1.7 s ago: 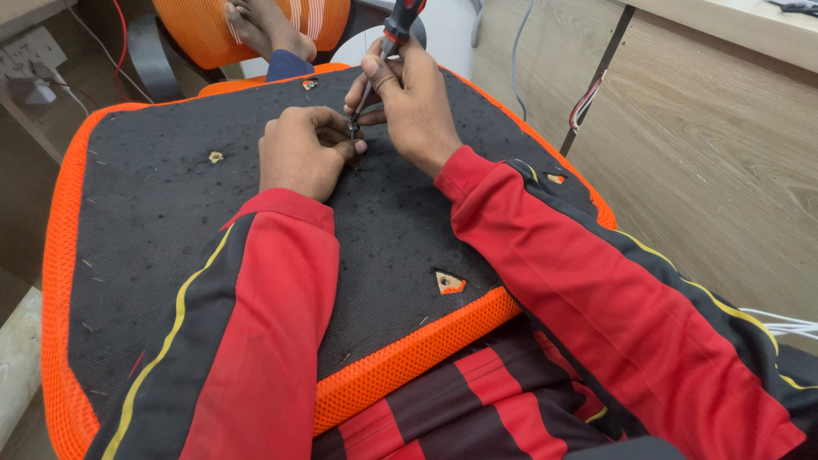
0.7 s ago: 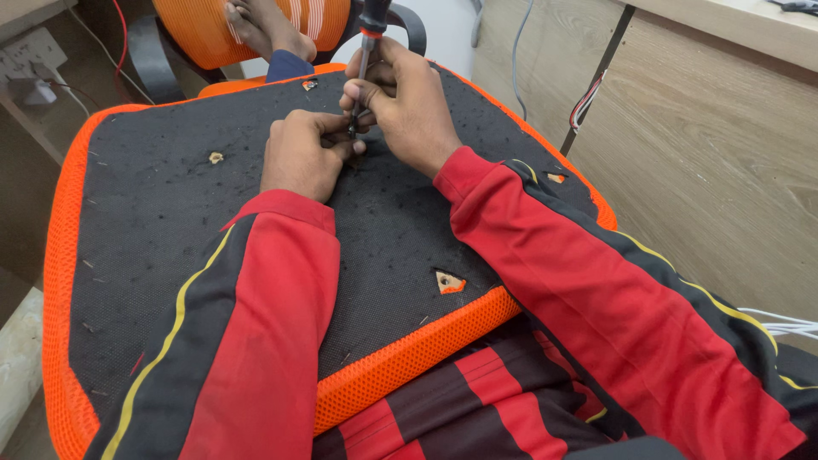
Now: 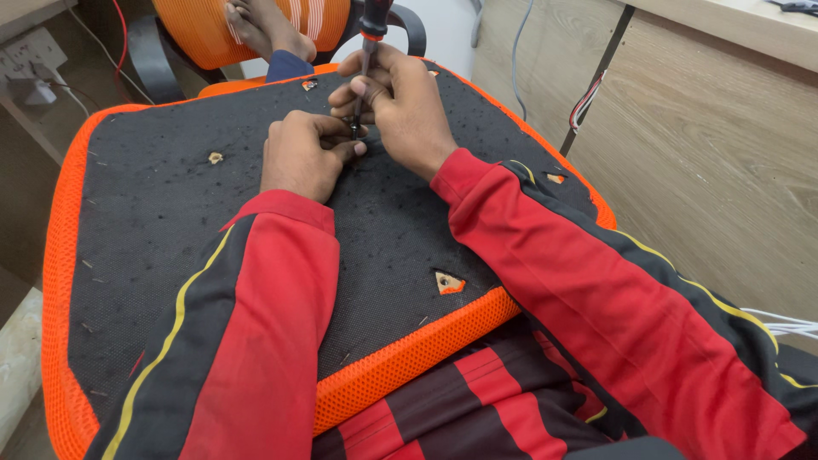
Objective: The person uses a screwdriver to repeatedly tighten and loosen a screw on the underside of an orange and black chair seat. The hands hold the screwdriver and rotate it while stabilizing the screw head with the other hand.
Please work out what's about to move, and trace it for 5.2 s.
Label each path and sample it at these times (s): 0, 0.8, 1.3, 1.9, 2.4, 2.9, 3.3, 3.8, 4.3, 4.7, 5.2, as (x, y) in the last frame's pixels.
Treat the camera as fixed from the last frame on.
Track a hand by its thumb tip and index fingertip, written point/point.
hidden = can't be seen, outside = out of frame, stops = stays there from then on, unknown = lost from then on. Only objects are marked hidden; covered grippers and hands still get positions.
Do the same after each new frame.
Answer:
black screw: (355, 138) (357, 141) (347, 142) (349, 142) (339, 139) (350, 141) (351, 140) (346, 139) (352, 138) stops
left hand: (359, 148)/(356, 133) (359, 154)/(353, 138) (355, 161)/(321, 75) (347, 157)/(326, 79) (354, 162)/(308, 65) (352, 158)/(309, 69) (352, 158)/(305, 67) (354, 158)/(307, 68) (353, 158)/(319, 78) (356, 156)/(339, 91) (358, 156)/(341, 94)
right hand: (358, 78)/(345, 71) (361, 80)/(351, 70) (358, 92)/(350, 64) (355, 89)/(360, 69) (354, 98)/(345, 79) (363, 84)/(358, 67) (345, 86)/(357, 62) (353, 87)/(349, 72) (347, 82)/(353, 70) (350, 90)/(356, 70) (354, 89)/(357, 68)

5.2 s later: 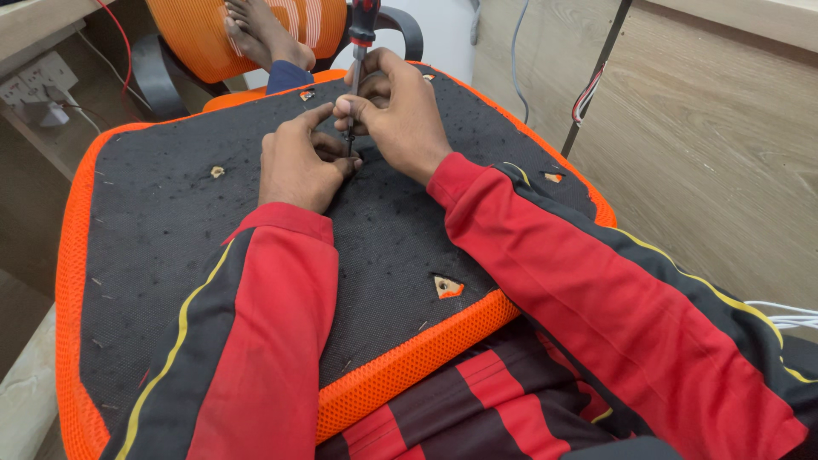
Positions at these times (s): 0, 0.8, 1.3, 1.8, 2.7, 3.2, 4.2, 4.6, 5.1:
left hand: (355, 165)/(336, 104) (354, 164)/(340, 109) (355, 165)/(348, 103) (353, 165)/(349, 123) (355, 167)/(335, 84) (355, 164)/(333, 84) (355, 163)/(337, 95) (354, 167)/(324, 88) (355, 166)/(331, 89)
right hand: (348, 99)/(351, 78) (339, 98)/(335, 90) (343, 104)/(331, 90) (351, 99)/(344, 89) (350, 99)/(343, 86) (348, 102)/(341, 88) (342, 99)/(343, 84) (354, 106)/(346, 95) (350, 97)/(346, 85)

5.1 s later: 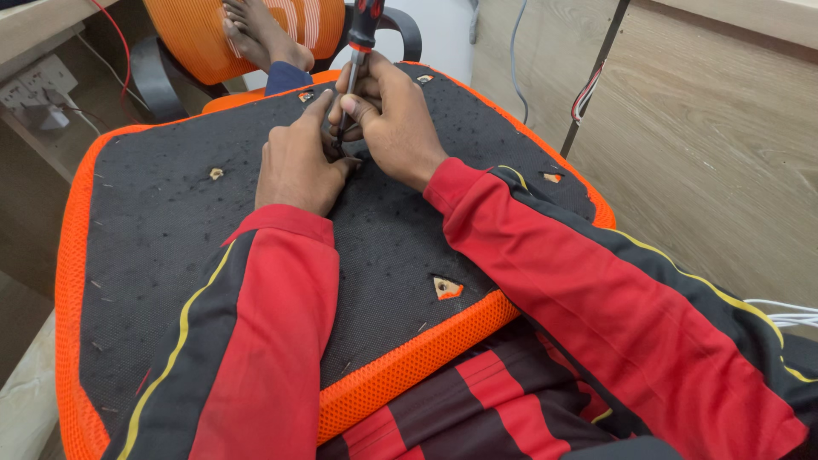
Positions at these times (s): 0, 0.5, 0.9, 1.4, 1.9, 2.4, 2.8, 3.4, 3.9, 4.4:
red and black screwdriver: (359, 49) (358, 52) (357, 49) (356, 46) (355, 44) (378, 59) (366, 43) (355, 43) (364, 51) (365, 46)
left hand: (353, 166)/(328, 89) (354, 166)/(335, 82) (352, 165)/(328, 88) (350, 167)/(321, 88) (348, 168)/(319, 87) (354, 169)/(317, 88) (350, 167)/(320, 92) (350, 168)/(317, 98) (351, 167)/(322, 104) (351, 166)/(347, 132)

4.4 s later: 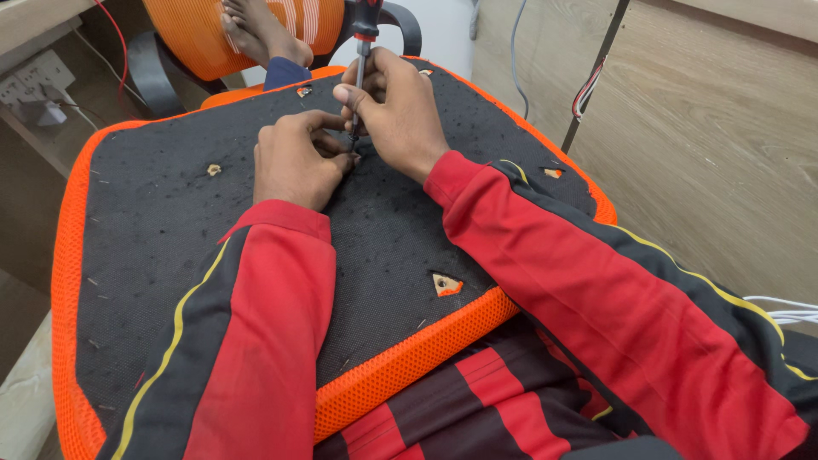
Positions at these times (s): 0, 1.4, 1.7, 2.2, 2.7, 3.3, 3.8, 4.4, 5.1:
red and black screwdriver: (364, 38) (375, 106) (381, 116) (388, 117) (388, 108) (388, 105) (386, 121) stops
left hand: (350, 161)/(346, 127) (349, 161)/(342, 143) (349, 162)/(338, 138) (352, 168)/(309, 94) (350, 168)/(332, 104) (352, 165)/(317, 104) (354, 167)/(327, 113) (352, 166)/(334, 115) (350, 166)/(337, 136)
right hand: (341, 87)/(350, 85) (342, 80)/(376, 129) (348, 91)/(387, 127) (378, 93)/(390, 109) (382, 86)/(398, 118) (378, 82)/(387, 120) (374, 96)/(389, 123) (368, 93)/(388, 113) (370, 93)/(390, 114)

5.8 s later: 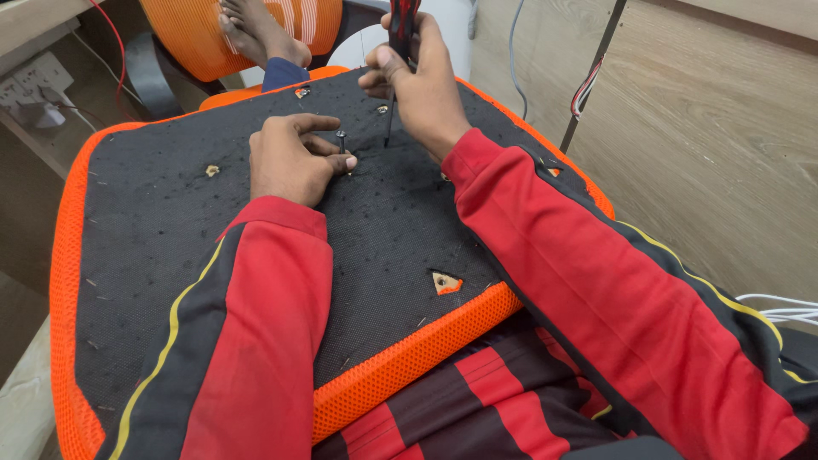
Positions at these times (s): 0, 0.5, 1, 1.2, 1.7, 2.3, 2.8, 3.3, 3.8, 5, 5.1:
red and black screwdriver: (396, 64) (370, 67) (372, 71) (361, 76) (338, 85) (340, 84) (329, 84) stops
black screw: (343, 143) (338, 140) (336, 140) (318, 135) (306, 130) stops
left hand: (349, 166)/(334, 123) (347, 161)/(334, 143) (348, 164)/(331, 145) (332, 148)/(322, 130) (319, 141)/(307, 118) (327, 141)/(311, 120) (320, 146)/(314, 122) (327, 144)/(316, 122) (331, 148)/(316, 125) (324, 143)/(312, 112) (320, 146)/(312, 112)
right hand: (385, 47)/(388, 22) (365, 97)/(365, 101) (363, 103)/(364, 105) (346, 113)/(347, 113) (334, 121)/(334, 125) (327, 119)/(330, 121) (336, 123)/(337, 128) (333, 122)/(334, 126) (336, 122)/(337, 124) (327, 130)/(346, 124) (325, 130)/(348, 120)

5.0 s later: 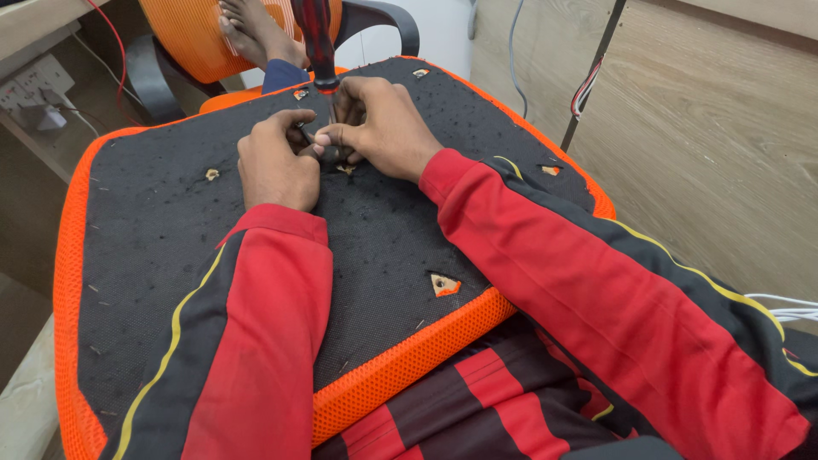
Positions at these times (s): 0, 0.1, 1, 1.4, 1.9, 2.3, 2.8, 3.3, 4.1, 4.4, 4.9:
red and black screwdriver: (327, 89) (329, 87) (333, 83) (340, 83) (341, 82) (352, 81) (349, 82) (352, 83) (344, 80) (339, 79) (349, 80)
left hand: (321, 145)/(308, 115) (317, 148)/(308, 115) (288, 134)/(289, 108) (287, 159)/(302, 133) (346, 183)/(330, 137) (362, 195)/(329, 139) (362, 195)/(333, 149) (364, 193)/(332, 138) (364, 192)/(333, 145) (364, 192)/(332, 146) (366, 192)/(330, 136)
right hand: (323, 132)/(343, 125) (322, 133)/(345, 122) (331, 125)/(317, 113) (339, 127)/(321, 111) (337, 127)/(335, 117) (343, 120)/(335, 109) (344, 121)/(330, 107) (340, 117)/(335, 110) (343, 120)/(326, 112) (341, 120)/(322, 111) (341, 120)/(335, 110)

